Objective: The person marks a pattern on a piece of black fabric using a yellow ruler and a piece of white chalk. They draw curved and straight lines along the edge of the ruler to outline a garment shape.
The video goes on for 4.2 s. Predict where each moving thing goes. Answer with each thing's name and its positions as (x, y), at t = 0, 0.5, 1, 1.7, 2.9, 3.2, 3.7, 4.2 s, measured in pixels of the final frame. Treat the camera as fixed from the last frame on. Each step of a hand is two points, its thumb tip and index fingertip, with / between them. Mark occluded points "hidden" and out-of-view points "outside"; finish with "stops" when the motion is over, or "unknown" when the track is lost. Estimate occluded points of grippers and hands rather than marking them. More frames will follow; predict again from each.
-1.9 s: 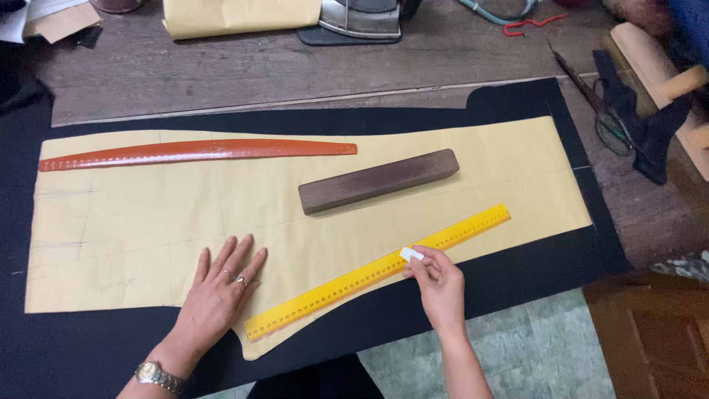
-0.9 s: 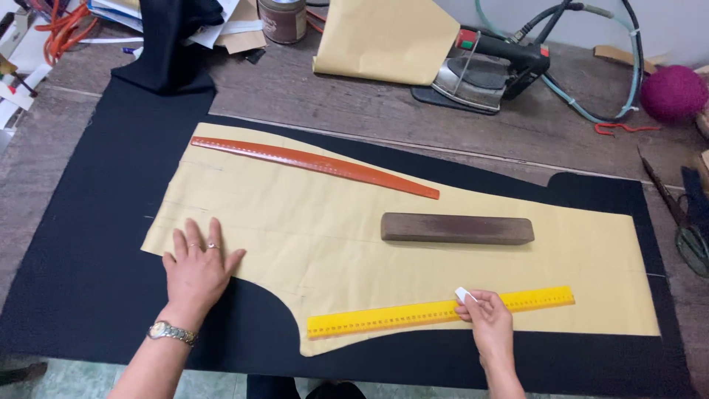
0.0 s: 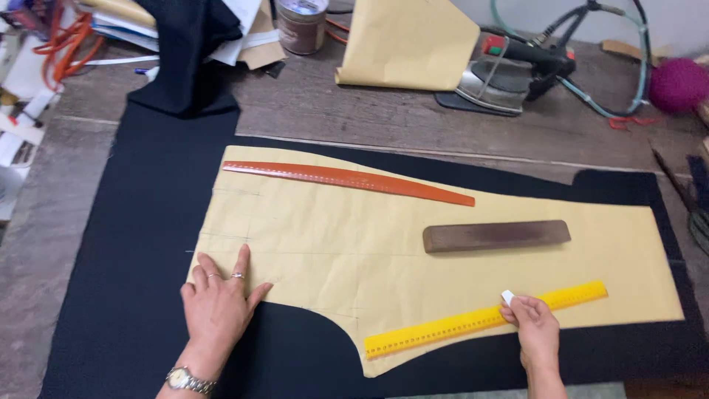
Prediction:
white tailor's chalk: (507, 298) (505, 298) (503, 299) (390, 370) (487, 345) (491, 340) stops
left hand: (271, 286)/(246, 245) (378, 295)/(364, 303) (383, 337)/(404, 315) (372, 371)/(413, 340) (393, 343)/(426, 331) (409, 335)/(437, 330) (429, 325)/(453, 328) (435, 323)/(456, 331)
right hand: (513, 299)/(517, 300) (511, 300)/(515, 301) (510, 301)/(512, 303) (396, 370)/(395, 370) (486, 350)/(492, 344) (490, 344)/(496, 339) stops

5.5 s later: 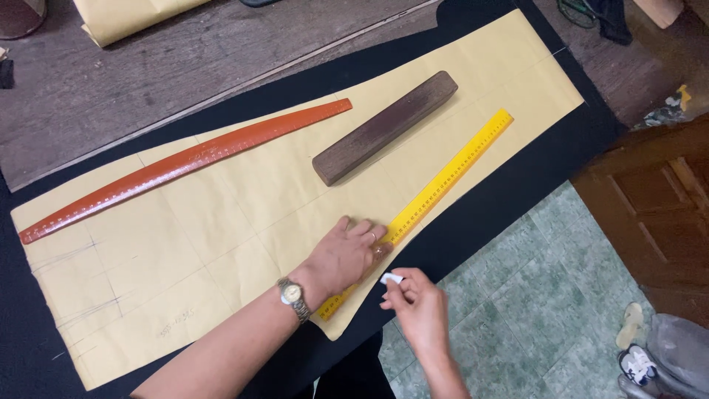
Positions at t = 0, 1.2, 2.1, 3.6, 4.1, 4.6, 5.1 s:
white tailor's chalk: (391, 279) (395, 267) (388, 277) (372, 298) (354, 326) (348, 332) (340, 339)
left hand: (372, 256)/(388, 248) (371, 274)/(385, 258) (357, 289)/(380, 268) (341, 325)/(370, 274) (351, 305)/(369, 274) (356, 300)/(370, 274) (344, 311)/(368, 271)
right hand: (385, 280)/(390, 275) (390, 268)/(394, 263) (385, 280)/(387, 273) (367, 303)/(372, 295) (349, 331)/(352, 324) (343, 337)/(345, 330) (334, 346)/(338, 340)

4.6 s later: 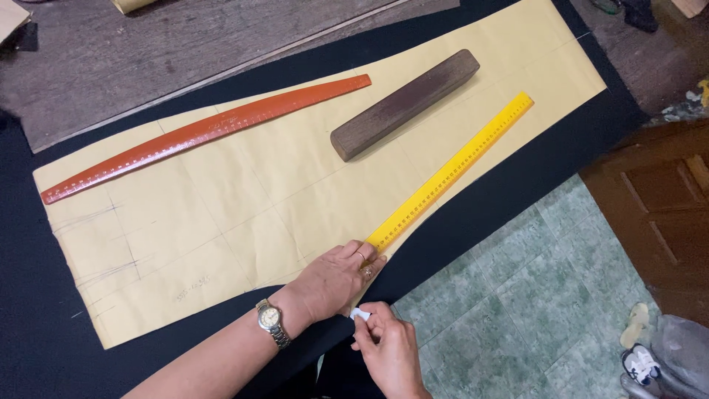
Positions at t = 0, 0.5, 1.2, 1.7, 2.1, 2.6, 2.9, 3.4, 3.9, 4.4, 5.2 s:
white tailor's chalk: (360, 315) (352, 322) (413, 247) (347, 213) (325, 231) (333, 300) (345, 308) hidden hidden hidden hidden
left hand: (368, 285)/(383, 259) (356, 296)/(380, 257) (368, 281)/(377, 265) (378, 272)/(375, 275) (383, 255)/(375, 243) (397, 248)/(367, 235) (400, 249)/(367, 238) (402, 255)/(368, 240) (401, 254)/(369, 238) (397, 256)/(367, 238) (402, 261)/(371, 242)
right hand: (355, 320)/(357, 313) (346, 328)/(350, 323) (408, 257)/(411, 242) (352, 216)/(346, 214) (325, 231)/(321, 234) (332, 300)/(333, 302) (342, 308)/(346, 307) (349, 311)/(356, 300) (333, 275)/(344, 277) (331, 271)/(333, 270) (316, 268)/(321, 269)

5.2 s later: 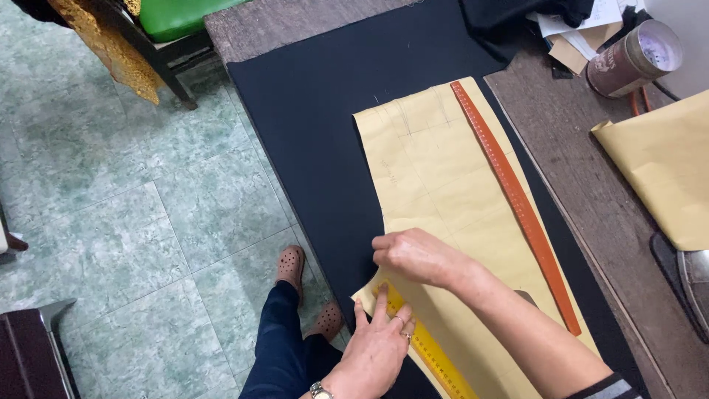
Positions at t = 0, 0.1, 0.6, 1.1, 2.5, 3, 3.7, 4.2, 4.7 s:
white tailor's chalk: hidden (380, 253) (411, 256) (389, 271) (396, 254) (382, 271) (396, 240) (390, 259) (386, 261)
left hand: (392, 352)/(410, 319) (391, 354)/(407, 319) (394, 329)/(401, 303) (395, 345)/(400, 323) (400, 337)/(402, 313) (399, 343)/(402, 325) (399, 338)/(397, 317) (396, 333)/(392, 316) (395, 331)/(393, 316)
right hand: (393, 262)/(396, 267) (387, 252)/(382, 254) (413, 256)/(413, 257) (390, 272)/(394, 275) (397, 252)/(402, 258) (386, 271)/(388, 273) (395, 241)/(401, 240) (392, 260)/(394, 266) (390, 262)/(393, 268)

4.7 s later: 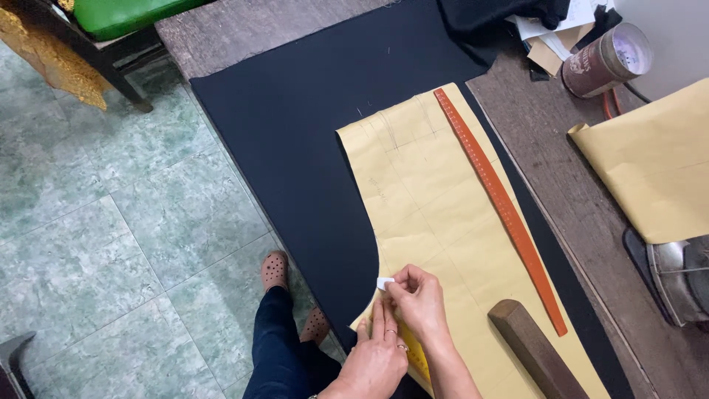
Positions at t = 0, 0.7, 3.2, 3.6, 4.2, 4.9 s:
white tailor's chalk: (384, 284) (390, 252) hidden (382, 233) (382, 254) (381, 261)
right hand: (388, 284)/(393, 290) (392, 253)/(394, 257) unknown

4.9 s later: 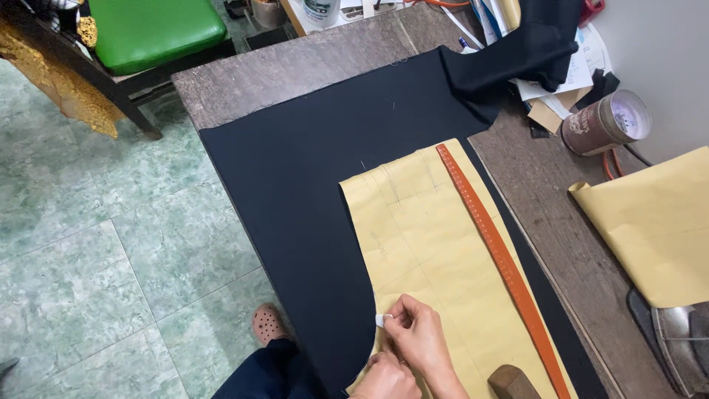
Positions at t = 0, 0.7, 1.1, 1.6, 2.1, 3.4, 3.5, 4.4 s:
white tailor's chalk: (382, 320) (380, 303) (384, 313) (378, 295) (416, 291) (381, 302) (380, 301) (348, 312)
left hand: (403, 377)/(392, 387) (403, 375)/(396, 364) (404, 380)/(391, 385) (406, 376)/(398, 363) (402, 368)/(394, 349) (379, 279)/(386, 292) stops
right hand: (388, 320)/(393, 325) (383, 302)/(393, 310) (389, 313)/(391, 317) (386, 295)/(389, 298) (424, 291)/(423, 295) (387, 306)/(383, 310) (384, 305)/(380, 308) (351, 316)/(351, 323)

